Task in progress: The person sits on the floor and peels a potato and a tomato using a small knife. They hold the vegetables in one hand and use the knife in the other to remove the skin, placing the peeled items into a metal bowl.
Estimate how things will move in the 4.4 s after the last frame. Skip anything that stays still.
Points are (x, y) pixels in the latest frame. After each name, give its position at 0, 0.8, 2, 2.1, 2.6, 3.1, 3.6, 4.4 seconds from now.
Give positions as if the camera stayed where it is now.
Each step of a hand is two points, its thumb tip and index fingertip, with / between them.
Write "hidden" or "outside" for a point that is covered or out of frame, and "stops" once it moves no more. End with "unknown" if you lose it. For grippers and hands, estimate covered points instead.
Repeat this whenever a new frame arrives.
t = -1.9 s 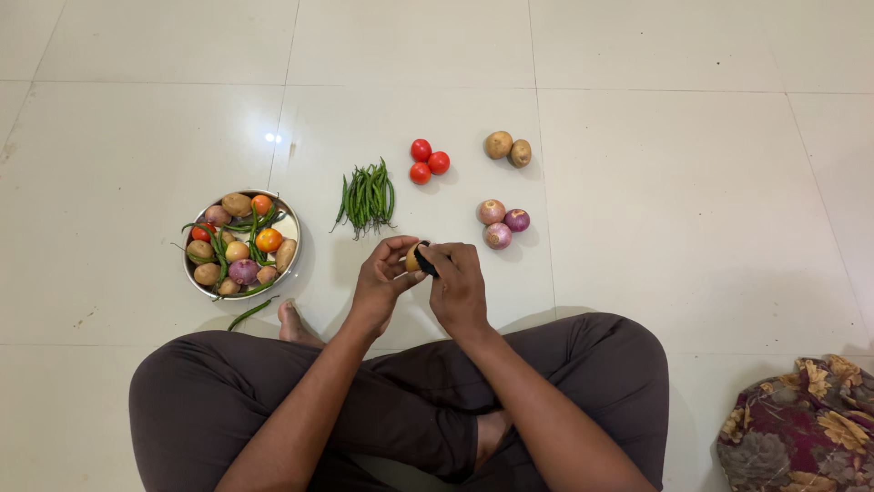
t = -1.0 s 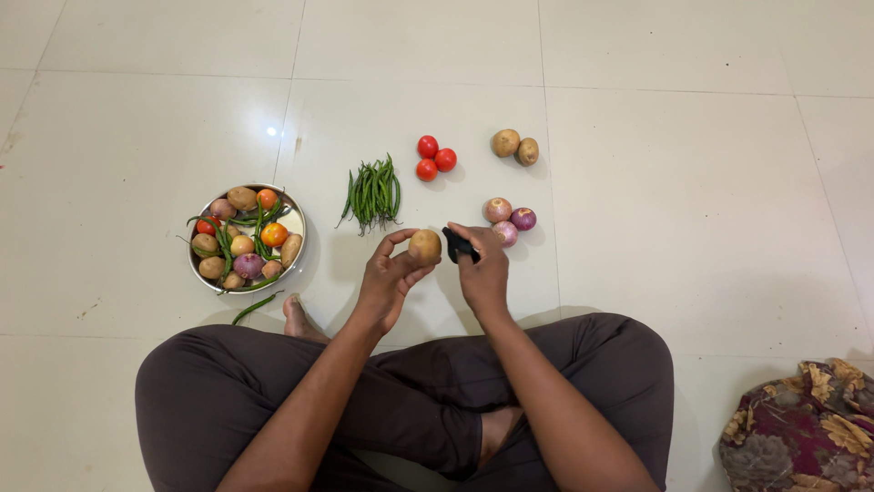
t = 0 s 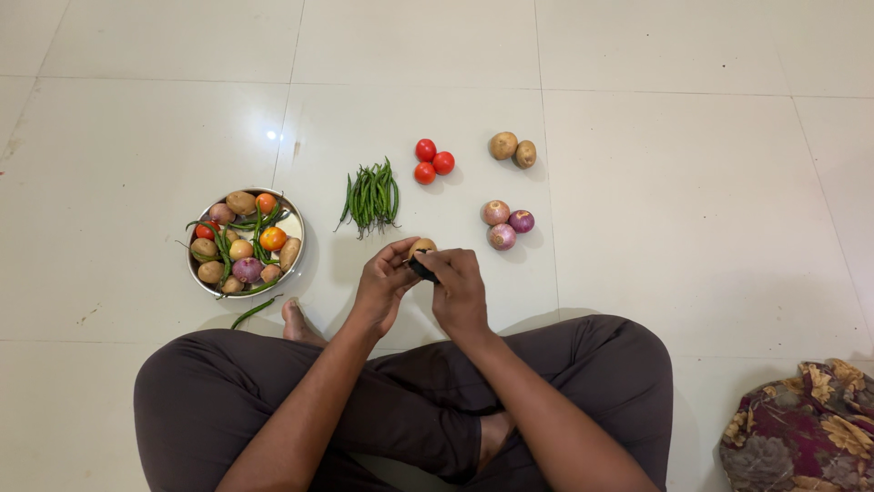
small black cloth: (422, 268) (425, 266) (425, 270) (426, 268) (428, 263) (428, 264) (434, 260) (441, 260)
right hand: (437, 273)/(420, 253) (437, 273)/(419, 254) (441, 275)/(422, 257) (440, 272)/(423, 254) (445, 268)/(426, 249) (442, 269)/(425, 250) (446, 270)/(430, 245) (449, 267)/(432, 239)

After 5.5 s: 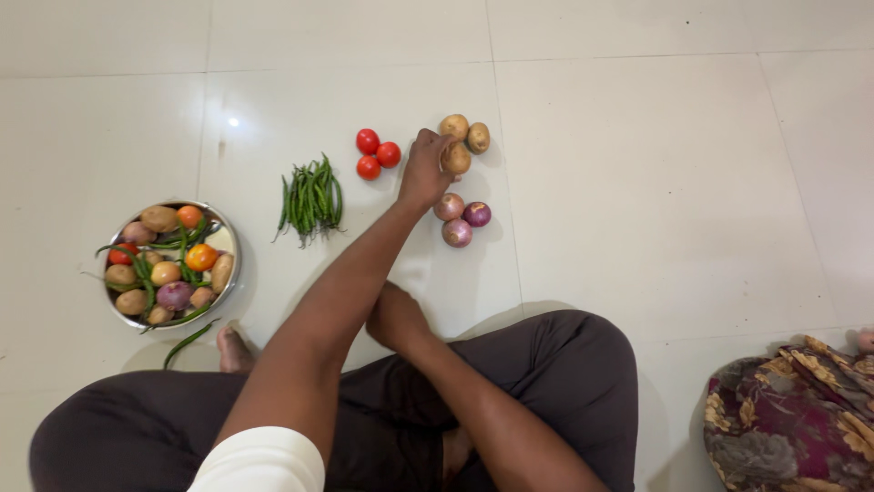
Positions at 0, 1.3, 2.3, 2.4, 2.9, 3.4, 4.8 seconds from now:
round brown potato: (456, 159) hidden (435, 145) stops
orange tomato: (201, 257) (201, 257) (201, 257) (201, 257) (192, 223) (335, 294) (364, 275)
small black cloth: hidden hidden (359, 313) (359, 313) (365, 288) (379, 269) (382, 262)
left hand: (456, 180)/(454, 141) (484, 145)/(482, 102) (177, 256)/(163, 254) (193, 257)/(174, 250) (185, 227)/(182, 207) (356, 279)/(350, 285) (364, 286)/(367, 256)
right hand: (369, 303)/(367, 293) (358, 316)/(358, 306) (373, 314)/(354, 307) (370, 315)/(352, 307) (374, 290)/(360, 276) (385, 260)/(380, 255) (383, 259)/(378, 243)

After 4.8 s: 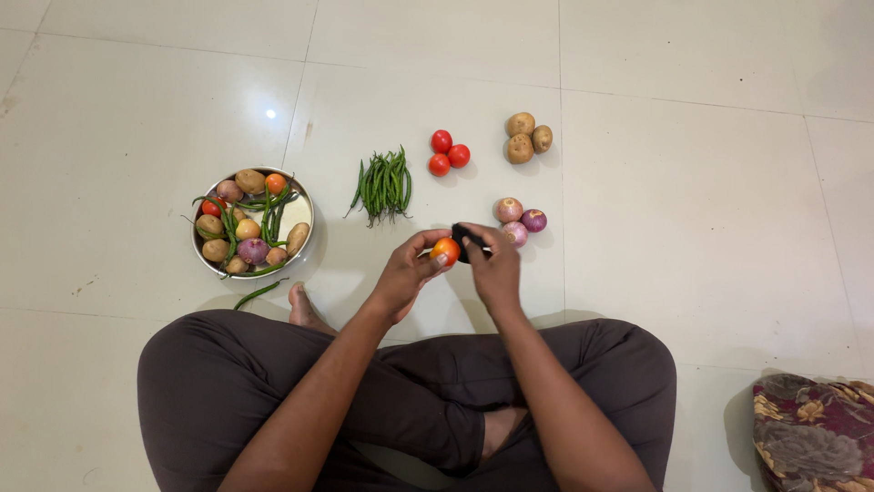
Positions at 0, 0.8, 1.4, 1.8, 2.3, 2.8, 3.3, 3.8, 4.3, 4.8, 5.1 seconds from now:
small black cloth: (464, 242) (451, 240) (473, 238) (440, 254) (453, 247) (460, 244) (460, 245) (458, 248) (458, 246) (455, 249) (462, 247)
left hand: (444, 260)/(447, 236) (449, 265)/(439, 236) (445, 256)/(444, 226) (444, 265)/(440, 226) (441, 258)/(432, 225) (439, 246)/(442, 232) (446, 258)/(444, 236) (440, 252)/(433, 236) (446, 262)/(442, 234) (435, 247)/(425, 230) (448, 269)/(439, 238)
right hand: (466, 239)/(464, 225) (462, 255)/(447, 238) (475, 241)/(472, 223) (453, 262)/(438, 245) (464, 261)/(450, 234) (469, 256)/(456, 228) (470, 257)/(456, 229) (466, 259)/(456, 232) (471, 256)/(455, 229) (463, 264)/(453, 235) (470, 256)/(457, 229)

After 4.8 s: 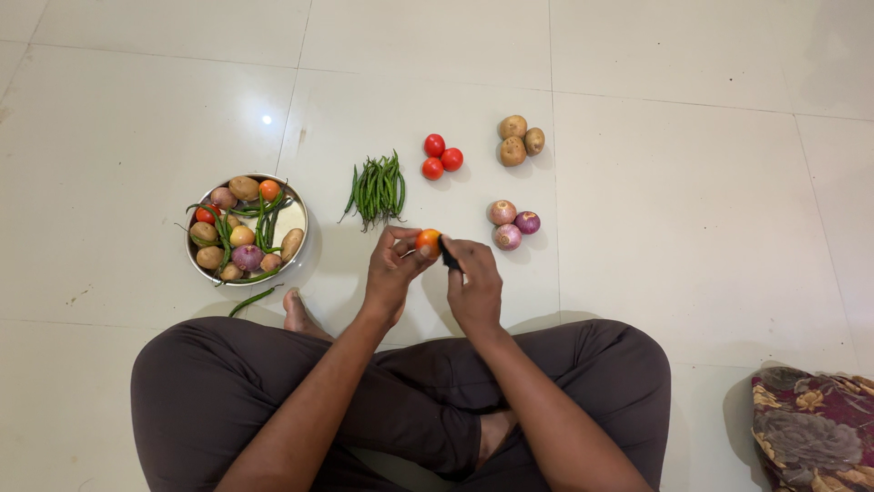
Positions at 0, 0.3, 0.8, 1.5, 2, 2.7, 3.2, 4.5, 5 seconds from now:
left hand: (429, 252)/(419, 235) (442, 273)/(433, 243) (440, 272)/(433, 244) (427, 251)/(426, 232) (435, 264)/(428, 232) (439, 263)/(435, 237) (435, 260)/(423, 236) (438, 270)/(429, 240) (434, 260)/(430, 237)

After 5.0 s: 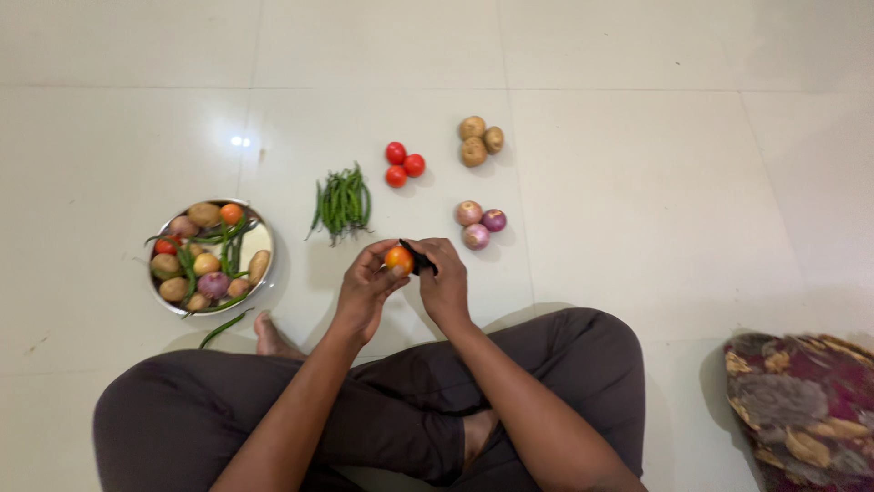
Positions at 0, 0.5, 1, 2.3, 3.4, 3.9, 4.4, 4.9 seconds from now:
left hand: (399, 268)/(395, 245) (399, 269)/(402, 248) (400, 274)/(397, 245) outside (407, 275)/(402, 247) (415, 285)/(399, 248) (412, 282)/(405, 250) (406, 276)/(400, 244)
right hand: (425, 266)/(408, 241) (429, 262)/(411, 239) (427, 262)/(407, 243) (420, 267)/(403, 257) (424, 262)/(412, 245) (429, 265)/(410, 246) (426, 266)/(404, 251) (419, 276)/(398, 258)

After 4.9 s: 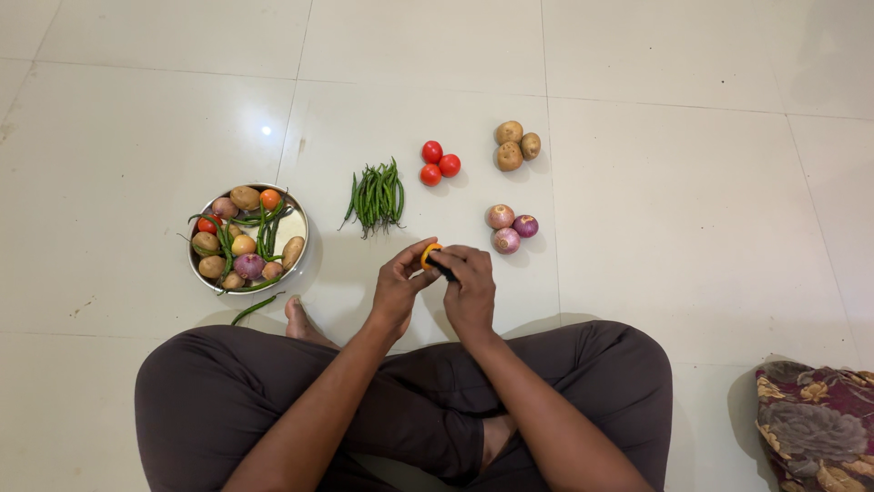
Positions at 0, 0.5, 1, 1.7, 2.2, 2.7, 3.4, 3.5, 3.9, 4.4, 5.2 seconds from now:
orange tomato: (430, 256) (430, 251) (436, 257) (430, 259) (424, 261) (429, 258) (263, 154) (163, 85) (287, 174) (428, 256) (442, 257)
small black cloth: (441, 265) (439, 264) (457, 257) (445, 262) (435, 261) (449, 260) (447, 271) (446, 268) (445, 265) (443, 260) (460, 254)
left hand: (439, 273)/(435, 241) (433, 265)/(430, 241) (438, 269)/(435, 239) (442, 273)/(426, 245) (439, 272)/(418, 251) (437, 270)/(431, 240) (251, 148)/(264, 147) (174, 97)/(190, 96) (284, 199)/(291, 198) (433, 265)/(431, 243) (441, 270)/(439, 241)
right hand: (453, 273)/(436, 253) (454, 271)/(437, 249) (457, 260)/(444, 238) (460, 269)/(440, 248) (445, 272)/(430, 255) (454, 269)/(442, 244) (453, 275)/(434, 259) (454, 274)/(436, 258) (450, 269)/(434, 251) (451, 264)/(440, 245) (463, 260)/(450, 237)

